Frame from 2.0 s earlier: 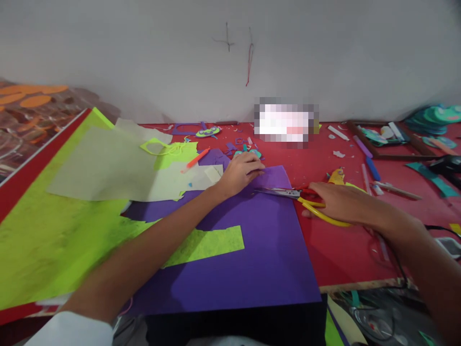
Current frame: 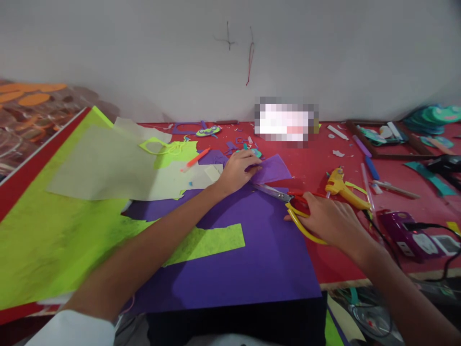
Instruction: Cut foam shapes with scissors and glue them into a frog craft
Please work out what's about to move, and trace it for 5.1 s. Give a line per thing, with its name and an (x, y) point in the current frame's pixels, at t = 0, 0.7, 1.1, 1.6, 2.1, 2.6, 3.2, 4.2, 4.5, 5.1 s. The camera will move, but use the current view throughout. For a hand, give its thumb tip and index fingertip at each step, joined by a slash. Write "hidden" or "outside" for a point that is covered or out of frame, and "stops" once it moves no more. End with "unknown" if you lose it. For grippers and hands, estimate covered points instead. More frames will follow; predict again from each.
scissors with yellow and red handles: (292, 201) (288, 202) (291, 202) (295, 201) (290, 201) (286, 195) (280, 194) (282, 191) (277, 187) (280, 185)
small purple foam piece: (272, 170) (270, 167) (262, 157) (262, 157) (258, 155) (258, 154) (258, 152) (251, 146) (251, 146) (242, 140)
left hand: (260, 166)/(261, 167) (259, 163)/(258, 165) (252, 158)/(250, 159) (252, 158)/(250, 156) (249, 156)/(247, 155) (251, 156)/(248, 156) (250, 155)/(246, 154) (247, 149)/(241, 153) (248, 149)/(242, 153) (241, 148)/(237, 151)

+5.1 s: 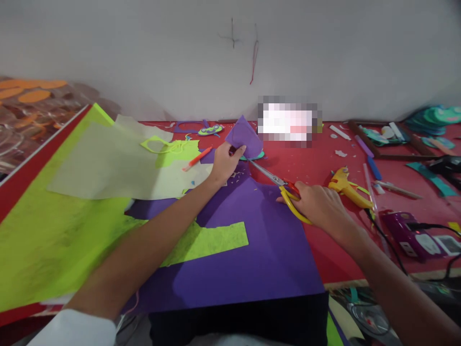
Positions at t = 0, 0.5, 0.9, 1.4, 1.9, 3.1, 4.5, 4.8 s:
scissors with yellow and red handles: (283, 185) (282, 182) (279, 181) (288, 182) (269, 157) (265, 176) stops
small purple foam piece: (245, 139) (247, 140) (247, 141) (234, 128) (231, 92) (238, 83) (237, 86) (233, 84)
left hand: (244, 147)/(239, 151) (246, 148)/(241, 153) (247, 148)/(241, 153) (238, 136)/(236, 135) (244, 111)/(236, 99) (256, 114)/(245, 106) (257, 111)/(249, 125) (254, 106)/(242, 127)
right hand: (278, 196)/(298, 196) (276, 195)/(296, 191) (273, 191)/(294, 189) (281, 192)/(299, 199) (269, 166)/(255, 176) (263, 186)/(251, 191) (264, 189)/(256, 196) (260, 188)/(256, 198)

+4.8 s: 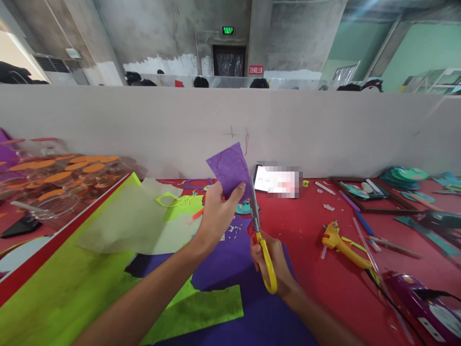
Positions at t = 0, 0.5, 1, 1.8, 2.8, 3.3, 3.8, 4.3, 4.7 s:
small purple foam piece: (230, 171) (229, 169) (228, 168) (241, 176) (249, 184) (248, 183) (242, 185) stops
left hand: (244, 183)/(237, 195) (241, 183)/(230, 196) (241, 182)/(233, 193) (248, 191)/(231, 201) (256, 199)/(247, 209) (254, 198)/(240, 207) (251, 189)/(238, 200) stops
right hand: (253, 244)/(254, 254) (250, 241)/(255, 254) (248, 242)/(253, 253) (254, 244)/(247, 246) (260, 244)/(252, 249) (261, 243)/(255, 249) stops

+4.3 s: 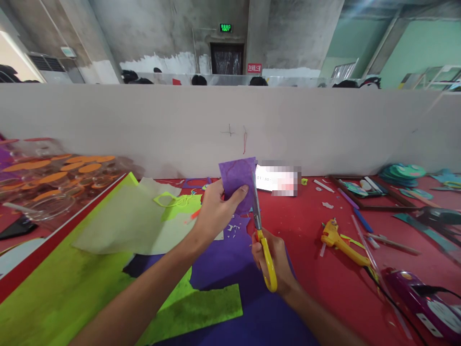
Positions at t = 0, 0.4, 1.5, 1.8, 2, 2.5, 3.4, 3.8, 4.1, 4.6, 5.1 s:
scissors with yellow and red handles: (259, 231) (260, 229) (263, 228) (264, 226) (264, 226) (265, 225) (264, 224) (266, 224) (273, 226) (284, 227) (285, 225)
small purple foam piece: (238, 184) (237, 184) (249, 192) (247, 190) (246, 187) (243, 183) (233, 170) (239, 191) (249, 216) (254, 228) (254, 215)
left hand: (247, 187)/(234, 198) (246, 186)/(234, 197) (254, 199)/(244, 208) (254, 196)/(242, 207) (253, 194)/(242, 204) (247, 189)/(242, 192) (234, 177)/(224, 164) (237, 195)/(238, 181) (235, 219)/(248, 206) (236, 200)/(243, 211) (270, 231)/(263, 240)
right hand: (253, 242)/(255, 251) (252, 242)/(255, 250) (263, 240)/(252, 245) (262, 240)/(255, 244) (262, 238)/(255, 244) (260, 237)/(256, 244) (257, 234)/(257, 244) (262, 236)/(257, 243) (262, 236)/(261, 244) (261, 232)/(265, 250) (264, 229)/(265, 248)

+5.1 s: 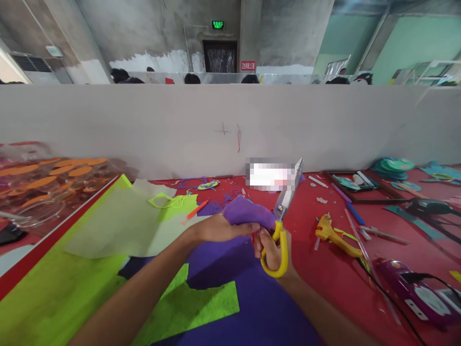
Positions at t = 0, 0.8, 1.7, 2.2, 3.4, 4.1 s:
scissors with yellow and red handles: (279, 221) (250, 227) stops
small purple foam piece: (249, 212) (215, 178) (230, 189) (230, 189) (225, 172) (224, 170)
left hand: (263, 227)/(257, 237) (231, 181)/(224, 193) (243, 191)/(241, 196) (241, 191)/(241, 195) (235, 186)/(225, 203) (234, 184)/(226, 202)
right hand: (258, 226)/(260, 245) (247, 242)/(235, 239) (255, 240)/(243, 240) (253, 241)/(245, 243) (249, 243)/(248, 250) (248, 243)/(249, 251)

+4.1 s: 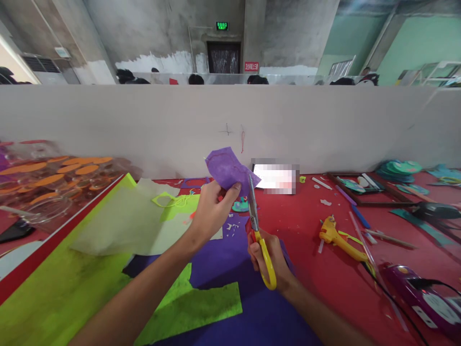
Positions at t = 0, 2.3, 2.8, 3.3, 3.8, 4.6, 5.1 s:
left hand: (238, 185)/(230, 203) (241, 186)/(232, 204) (236, 183)/(228, 198) (232, 179)/(224, 194) (229, 177)/(222, 191) (225, 175)/(218, 190) (229, 177)/(221, 193)

